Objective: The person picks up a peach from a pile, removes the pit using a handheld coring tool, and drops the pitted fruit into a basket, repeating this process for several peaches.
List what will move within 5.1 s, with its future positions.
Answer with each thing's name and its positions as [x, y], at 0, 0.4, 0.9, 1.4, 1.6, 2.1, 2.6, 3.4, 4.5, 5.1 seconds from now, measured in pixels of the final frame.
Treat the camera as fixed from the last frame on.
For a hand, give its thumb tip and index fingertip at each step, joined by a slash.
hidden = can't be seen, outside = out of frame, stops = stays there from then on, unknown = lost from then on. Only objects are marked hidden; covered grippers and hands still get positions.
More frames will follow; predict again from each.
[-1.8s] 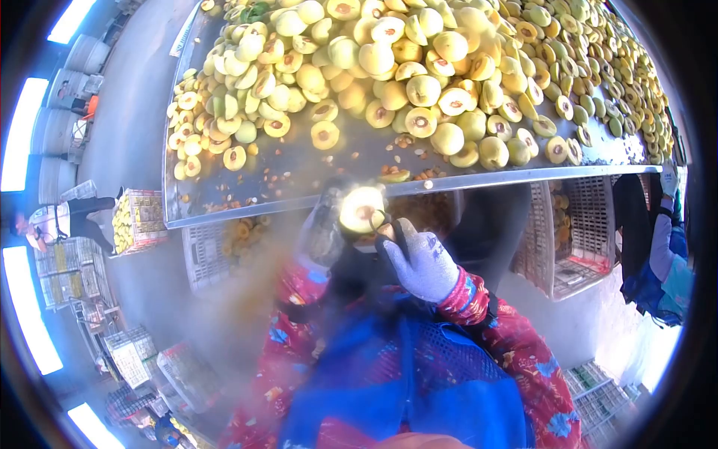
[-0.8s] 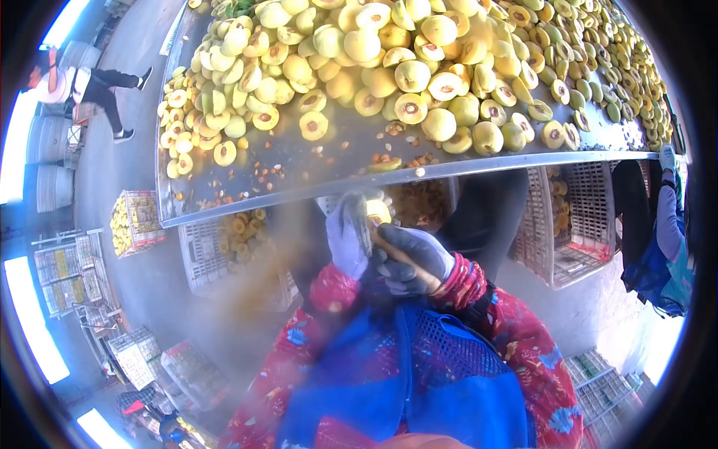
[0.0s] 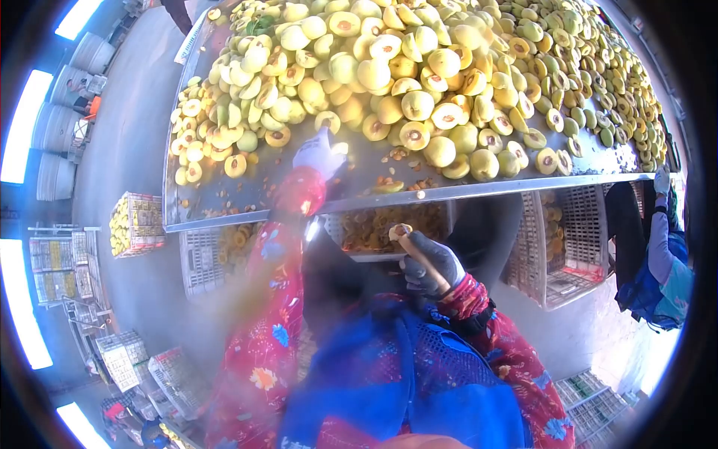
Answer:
wooden-handled coring tool: [417, 255] [402, 271] [396, 239] [415, 254] [415, 257] [419, 252] [449, 257] [394, 228] [414, 263] [426, 246]
yellow peach half: [338, 150] [373, 194] [382, 220] [393, 219] [399, 219] hidden hidden hidden hidden hidden
yellow peach half: hidden hidden hidden hidden hidden hidden hidden [373, 206] [401, 215] [264, 227]
left hand: [346, 154]/[323, 133] [358, 189]/[368, 179] [382, 219]/[381, 201] [378, 212]/[389, 202] [383, 216]/[387, 208] [267, 211]/[242, 197] [345, 95]/[344, 65] [367, 200]/[367, 182] [389, 204]/[392, 198] [282, 219]/[263, 207]
right hand: [419, 232]/[397, 237] [400, 242]/[383, 262] [390, 247]/[399, 236] [409, 230]/[394, 245] [410, 231]/[398, 249] [413, 225]/[397, 244] [449, 232]/[435, 250] [390, 242]/[394, 226] [402, 234]/[393, 254] [421, 224]/[403, 232]

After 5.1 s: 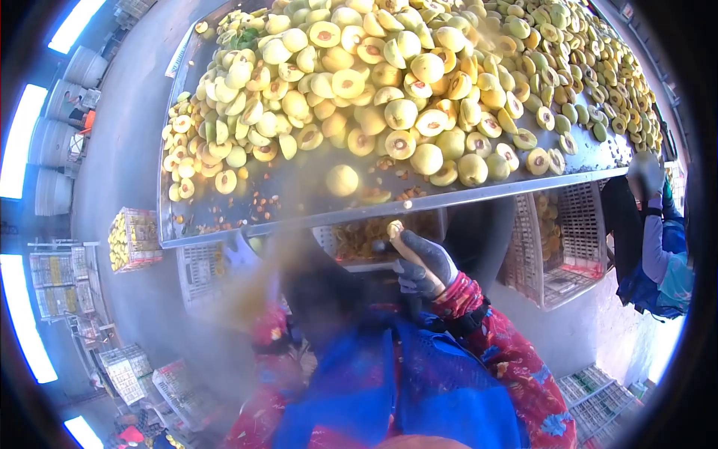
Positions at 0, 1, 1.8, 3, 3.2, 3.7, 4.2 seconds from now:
wooden-handled coring tool: [413, 257] [399, 222] [366, 246] [382, 263] [386, 271] [402, 279] [407, 269]
yellow peach half: [342, 180] [366, 223] [338, 233] [366, 245] [368, 244] [374, 245] hidden
left hand: [271, 235]/[252, 224] [360, 228]/[359, 204] [336, 228]/[333, 211] [344, 230]/[366, 226] [342, 232]/[362, 228] [369, 242]/[373, 229] [271, 253]/[260, 249]
right hand: [407, 235]/[389, 245] [371, 242]/[386, 205] [364, 255]/[373, 241] [372, 272]/[384, 264] [375, 269]/[383, 267] [394, 249]/[381, 272] [400, 241]/[387, 273]

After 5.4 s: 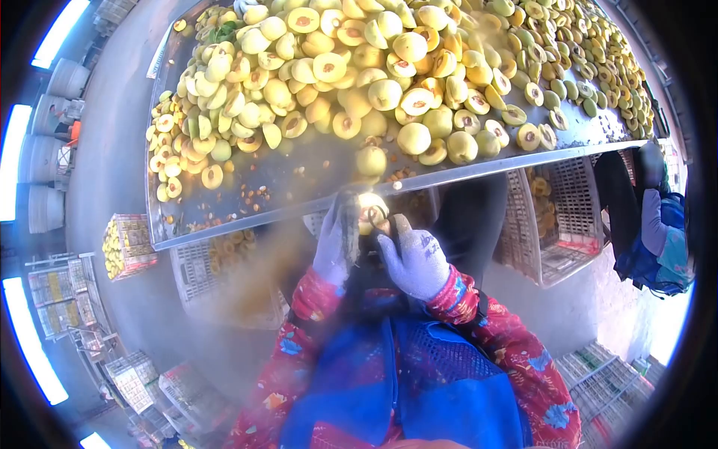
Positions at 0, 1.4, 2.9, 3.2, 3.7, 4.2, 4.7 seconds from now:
wooden-handled coring tool: [385, 229] [400, 252] [400, 222] [388, 236] [396, 264] [397, 265] [409, 264]
yellow peach half: [370, 211] [238, 240] hidden hidden hidden hidden hidden
yellow peach half: [371, 161] [371, 161] [367, 213] [364, 215] [372, 215] [386, 219] [390, 223]
left hand: [352, 212]/[350, 191] [250, 233]/[229, 226] [352, 204]/[354, 188] [373, 225]/[352, 198] [354, 220]/[357, 203] [370, 211]/[380, 209] [381, 217]/[384, 216]
right hand: [379, 240]/[389, 230] [390, 228]/[378, 250] [393, 230]/[393, 231] [386, 245]/[389, 239] [381, 242]/[378, 248] [384, 238]/[374, 252] [392, 275]/[381, 245]

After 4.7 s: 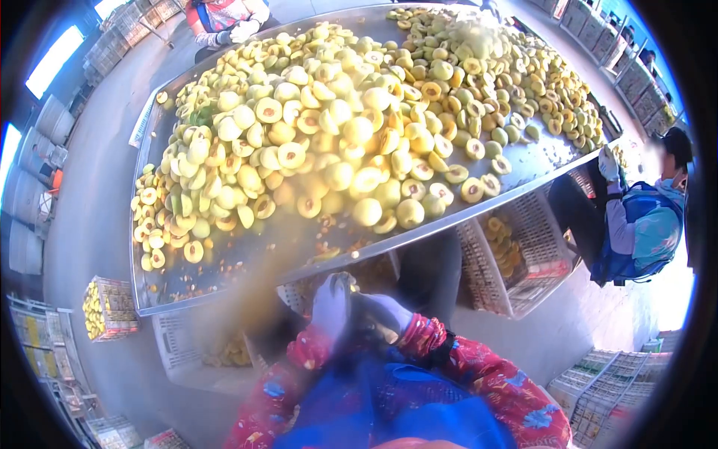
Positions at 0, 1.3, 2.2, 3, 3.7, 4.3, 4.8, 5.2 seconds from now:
wooden-handled coring tool: [370, 318] [336, 306] [352, 297] [322, 301] [356, 307] [347, 290] [329, 290] [339, 309]
yellow peach half: [367, 211] [325, 294] hidden hidden hidden hidden hidden hidden
yellow peach half: [245, 216] [245, 216] [250, 226] [307, 295] [263, 305] hidden hidden hidden
yellow peach half: [264, 207] [264, 207] [264, 207] [264, 207] [264, 207] [276, 222] [315, 280] [323, 281]
left hand: [344, 282]/[347, 282] [310, 290]/[321, 285] [257, 230]/[248, 223] [302, 286]/[305, 276] [248, 296]/[248, 290] [277, 219]/[273, 216] [310, 279]/[304, 264] [309, 277]/[310, 269]
right hand: [356, 328]/[345, 305] [329, 315]/[332, 304] [347, 302]/[347, 301] [322, 313]/[331, 304] [347, 289]/[341, 310] [343, 292]/[339, 300] [326, 299]/[334, 292] [326, 307]/[333, 311]

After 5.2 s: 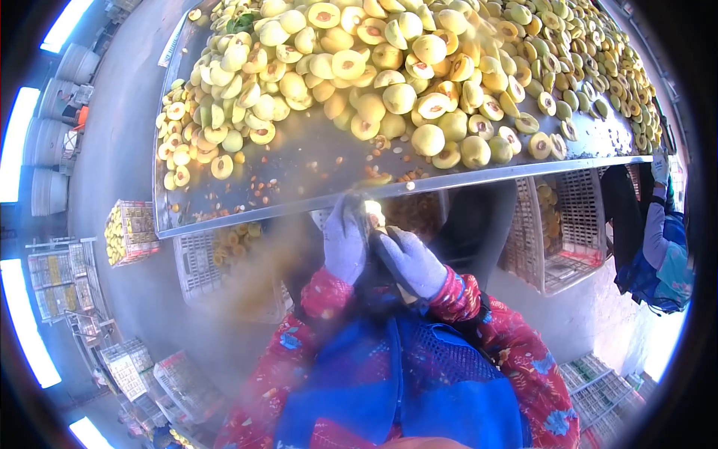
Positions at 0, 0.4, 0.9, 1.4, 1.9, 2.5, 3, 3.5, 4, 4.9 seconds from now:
wooden-handled coring tool: [388, 249] [399, 256] [408, 249] [406, 216] [390, 227] [415, 247] [407, 248] [423, 246] [400, 226] [397, 269]
yellow peach half: [365, 125] [365, 125] [365, 125] [357, 169] [378, 206] [386, 211] [254, 234] hidden hidden hidden
yellow peach half: hidden hidden hidden hidden [361, 159] [361, 159] [361, 159] [368, 161] [369, 202] [375, 223]
left hand: [358, 206]/[360, 197] [355, 208]/[371, 205] [344, 143]/[321, 118] [342, 153]/[352, 155] [358, 188]/[377, 198] [367, 202]/[382, 199] [265, 227]/[247, 223] [368, 161]/[349, 145] [352, 203]/[357, 186] [355, 217]/[369, 209]
right hand: [374, 245]/[379, 250] [390, 230]/[388, 254] [406, 225]/[395, 249] [404, 224]/[398, 230] [386, 239]/[388, 221] [407, 223]/[401, 246] [399, 226]/[384, 247] [418, 226]/[405, 243] [397, 236]/[397, 232] [383, 248]/[377, 264]

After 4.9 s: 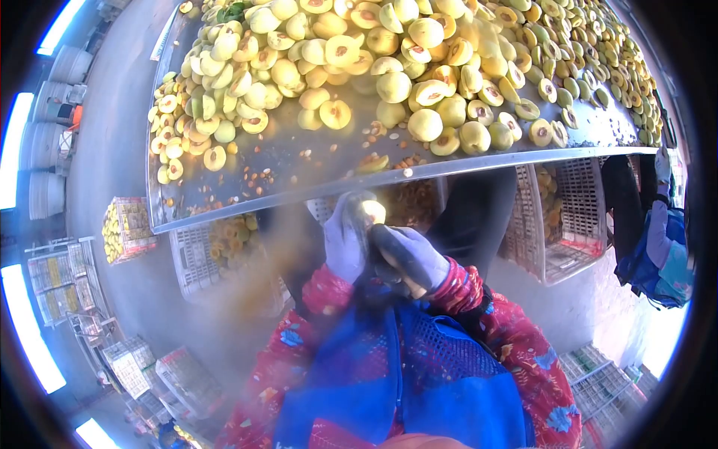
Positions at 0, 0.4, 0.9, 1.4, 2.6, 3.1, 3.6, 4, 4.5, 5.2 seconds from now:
wooden-handled coring tool: [395, 260] [407, 240] [412, 238] [381, 203] [408, 237] [378, 211] [392, 250] [385, 220] [385, 253] [398, 238]
yellow peach half: [371, 212] [319, 211] hidden hidden hidden hidden hidden hidden hidden hidden
yellow peach half: [334, 113] [334, 113] [341, 110] [360, 184] hidden hidden hidden hidden hidden hidden
yellow peach half: [310, 118] [310, 118] [310, 118] [310, 118] [315, 114] [358, 191] [369, 201] [358, 200] [370, 208] [375, 200]
left hand: [350, 206]/[365, 198] [309, 214]/[299, 199] [345, 119]/[326, 99] [344, 176]/[346, 161] [324, 125]/[307, 101] [328, 163]/[367, 174] [347, 191]/[357, 182] [338, 204]/[352, 179] [345, 190]/[361, 188] [361, 189]/[374, 185]
right hand: [380, 239]/[374, 254] [399, 213]/[388, 237] [405, 210]/[395, 238] [380, 213]/[384, 206] [401, 211]/[392, 240] [378, 225]/[380, 213] [376, 240]/[370, 234] [384, 238]/[383, 224] [371, 240]/[369, 241] [392, 212]/[382, 237]

